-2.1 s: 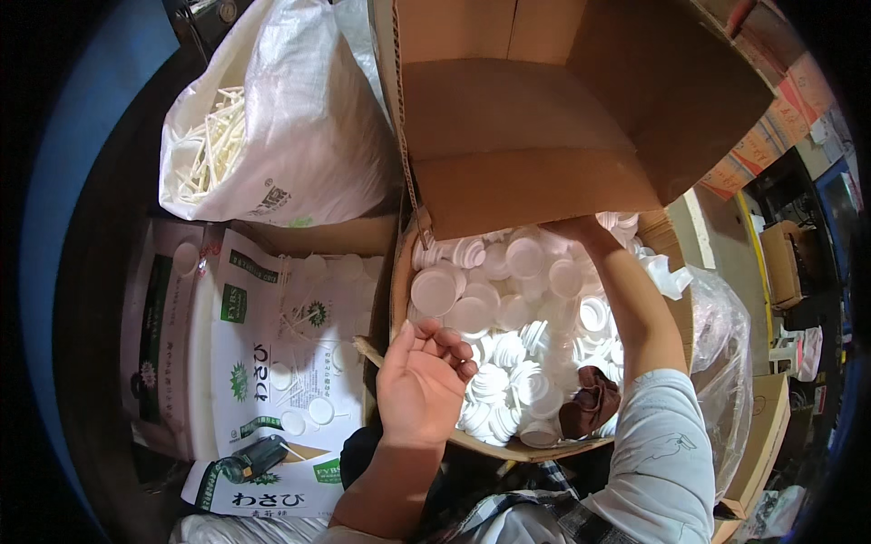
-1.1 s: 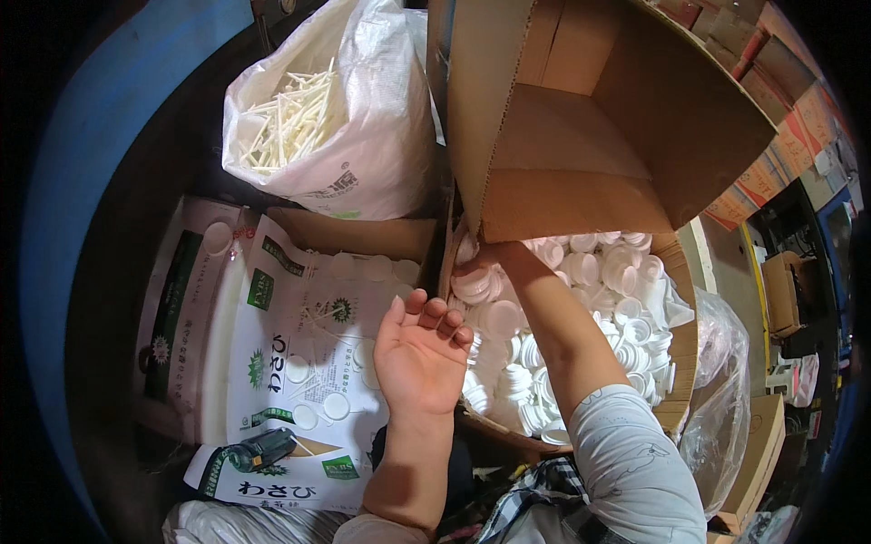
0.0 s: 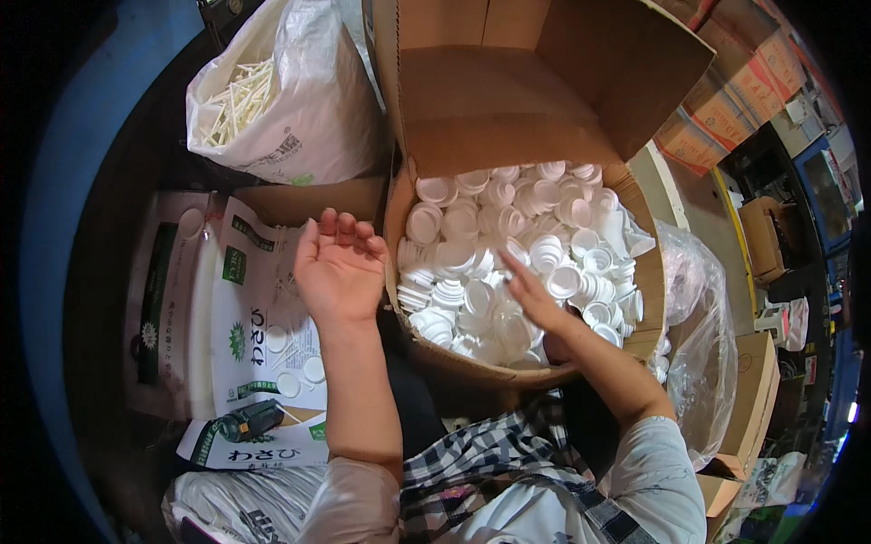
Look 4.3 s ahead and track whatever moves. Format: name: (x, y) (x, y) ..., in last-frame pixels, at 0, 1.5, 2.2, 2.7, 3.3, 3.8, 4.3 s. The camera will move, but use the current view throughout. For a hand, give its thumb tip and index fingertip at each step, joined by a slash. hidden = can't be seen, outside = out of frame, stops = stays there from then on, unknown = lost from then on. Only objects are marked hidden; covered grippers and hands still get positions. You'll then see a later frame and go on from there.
dark brown cloth: (559, 345) (559, 345) (561, 339) (571, 295) (515, 329) (543, 318) (589, 302)
white plastic lid: hidden hidden (303, 305) (475, 275) (476, 281) (476, 285) (450, 309)
left hand: (310, 223)/(325, 215) (343, 328)/(335, 336) (295, 305)/(296, 299) (433, 261)/(497, 256) (557, 359)/(547, 323) (485, 293)/(480, 281) (226, 339)/(230, 336)
right hand: (510, 281)/(504, 256) (311, 88)/(303, 103) (562, 359)/(574, 343) (612, 299)/(594, 286) (544, 319)/(532, 313) (596, 257)/(567, 266) (634, 268)/(612, 255)

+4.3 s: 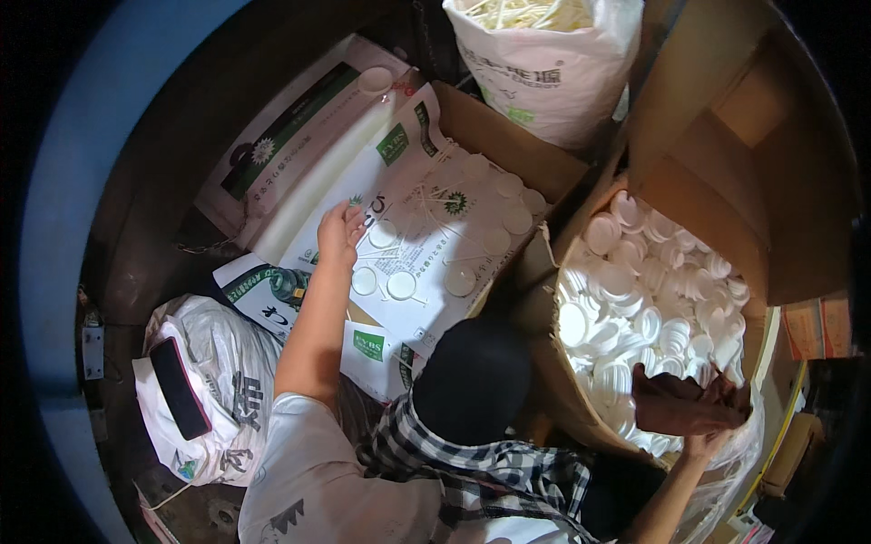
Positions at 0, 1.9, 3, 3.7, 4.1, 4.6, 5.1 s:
dark brown cloth: (680, 404) (687, 436) (683, 404) (636, 364) (633, 369) (636, 376) (667, 380)
white plastic lid: (401, 286) (722, 359) hidden hidden hidden hidden hidden
white plastic lid: (376, 82) (376, 82) (376, 82) (479, 190) (480, 200) (482, 215) (484, 233)
white plastic lid: hidden hidden (519, 220) (519, 220) (526, 221) (515, 214) (497, 202)
white plastic lid: hidden hidden (498, 244) (498, 244) (498, 244) (498, 244) (480, 184)
left hand: (351, 202)/(356, 202) (681, 387)/(718, 379) (408, 123)/(403, 122) (474, 174)/(474, 173) (526, 211)/(514, 206) (532, 214)/(508, 210) (483, 194)/(492, 192)
right hand: (728, 403)/(722, 380) (672, 391)/(674, 370) (706, 394)/(684, 391) (658, 384)/(663, 366) (654, 385)/(660, 370) (657, 391)/(661, 376) (685, 403)/(690, 381)

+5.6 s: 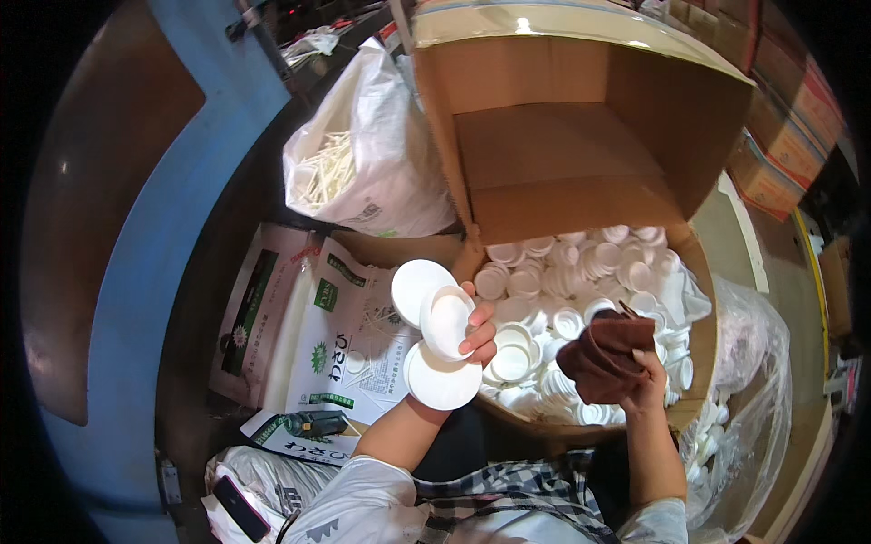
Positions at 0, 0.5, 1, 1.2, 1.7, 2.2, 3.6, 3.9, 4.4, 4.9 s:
dark brown cloth: (606, 356) (599, 349) (598, 344) (581, 343) (620, 347) (626, 375) (616, 375) (617, 378) (629, 385) (579, 344)
white plastic lid: (442, 375) (545, 362) hidden hidden hidden hidden hidden hidden hidden hidden
white plastic lid: (450, 322) (549, 308) (542, 326) (557, 364) (558, 356) hidden hidden hidden hidden hidden
white plastic lid: (355, 362) (355, 362) (355, 362) (355, 362) (355, 362) (355, 362) (421, 383) (422, 374) (426, 351) (432, 315)
left hand: (442, 302)/(474, 286) (534, 315)/(536, 306) (538, 321)/(539, 316) (569, 363)/(583, 348) (551, 359)/(555, 327) (559, 354)/(561, 329) (434, 372)/(429, 371) (451, 377)/(442, 370) (452, 364)/(443, 362) (427, 327)/(410, 313)
right hand: (641, 353)/(624, 319) (626, 335)/(610, 319) (609, 348)/(613, 317) (576, 359)/(587, 330) (649, 323)/(627, 323) (599, 369)/(614, 361) (631, 344)/(615, 353) (654, 339)/(620, 351) (661, 351)/(635, 356) (617, 354)/(596, 325)

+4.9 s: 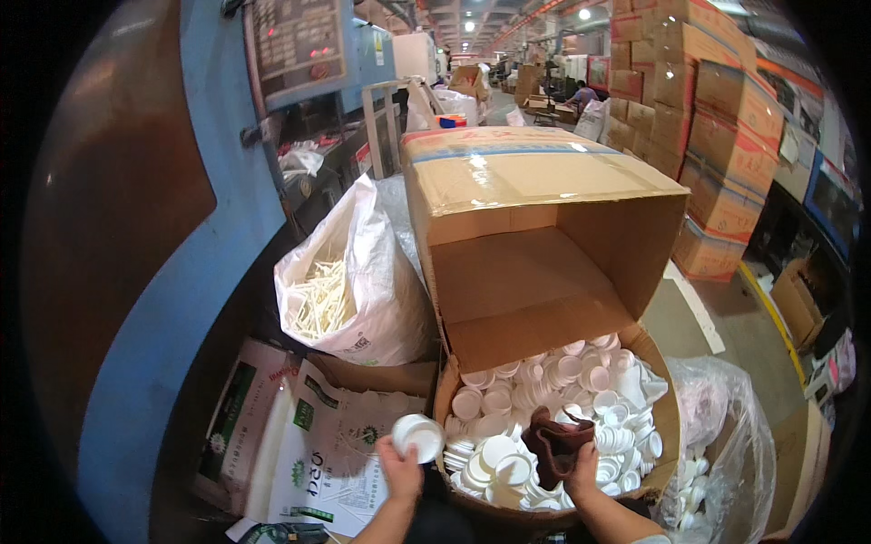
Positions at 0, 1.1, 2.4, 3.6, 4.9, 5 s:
dark brown cloth: (555, 445) (594, 446) (587, 446) (578, 451) (571, 450) (571, 450)
white plastic lid: (416, 438) (571, 465) hidden hidden hidden hidden
white plastic lid: (396, 403) (396, 403) (396, 403) (358, 440) hidden hidden
left hand: (415, 449)/(399, 437) (562, 461)/(563, 453) (397, 421)/(385, 415) (343, 445)/(368, 426) (373, 440)/(367, 439) (392, 449)/(386, 449)
right hand: (589, 445)/(567, 427) (620, 442)/(591, 436) (608, 415)/(602, 417) (612, 418)/(589, 421) (596, 412)/(581, 422) (597, 410)/(580, 418)

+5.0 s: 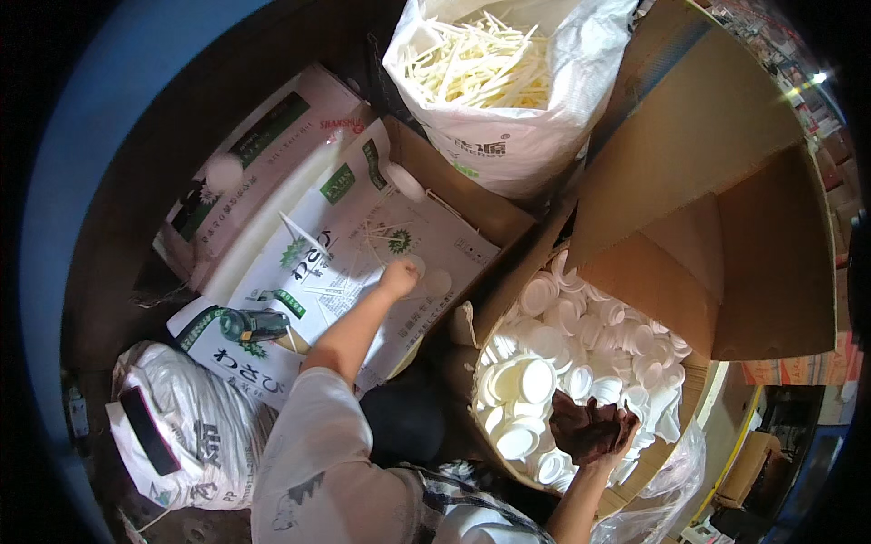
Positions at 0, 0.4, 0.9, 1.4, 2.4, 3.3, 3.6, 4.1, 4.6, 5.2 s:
dark brown cloth: (589, 428) (589, 434) (594, 437) (579, 474) (546, 445) (628, 431) (634, 425) (635, 407) (626, 427) (643, 452)
white plastic lid: (412, 267) (404, 273) (439, 297) (598, 446) hidden hidden hidden hidden hidden hidden
white plastic lid: (437, 283) (454, 279) (491, 271) hidden hidden hidden hidden hidden hidden hidden
white plastic lid: hidden hidden hidden hidden hidden hidden hidden (382, 236) (396, 206) (501, 299)
left hand: (418, 273)/(411, 267) (424, 284)/(417, 282) (436, 273)/(457, 270) (594, 442)/(598, 440) (560, 429)/(547, 420) (308, 317)/(298, 313) (325, 351)/(305, 323) (376, 230)/(375, 229) (392, 208)/(382, 208) (487, 292)/(492, 279)
right hand: (640, 416)/(623, 408) (637, 419)/(622, 412) (647, 447)/(628, 427) (615, 438)/(607, 419) (580, 402)/(568, 399) (675, 444)/(668, 424) (683, 433)/(674, 415) (691, 414)/(678, 394) (681, 429)/(656, 409) (669, 486)/(669, 451)

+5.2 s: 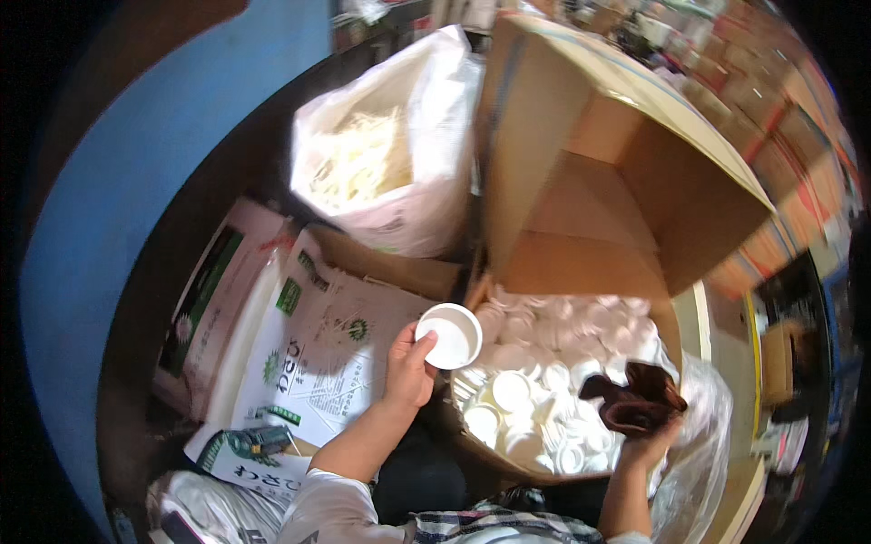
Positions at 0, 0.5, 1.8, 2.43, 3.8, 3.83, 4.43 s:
dark brown cloth: (636, 400) (616, 425) (626, 447) stops
white plastic lid: (448, 336) (584, 438) (523, 413) (550, 391) (576, 398) stops
left hand: (434, 335)/(434, 324) (588, 441)/(587, 430) (519, 354)/(561, 356) (527, 363)/(558, 374) (562, 394)/(576, 375) (562, 394)/(576, 375) (573, 404)/(570, 379)
right hand: (677, 412)/(660, 387) (595, 414)/(594, 408) (605, 396)/(608, 390) (607, 399)/(588, 393) (569, 428)/(600, 404) (569, 428)/(600, 404) (582, 418)/(617, 388)

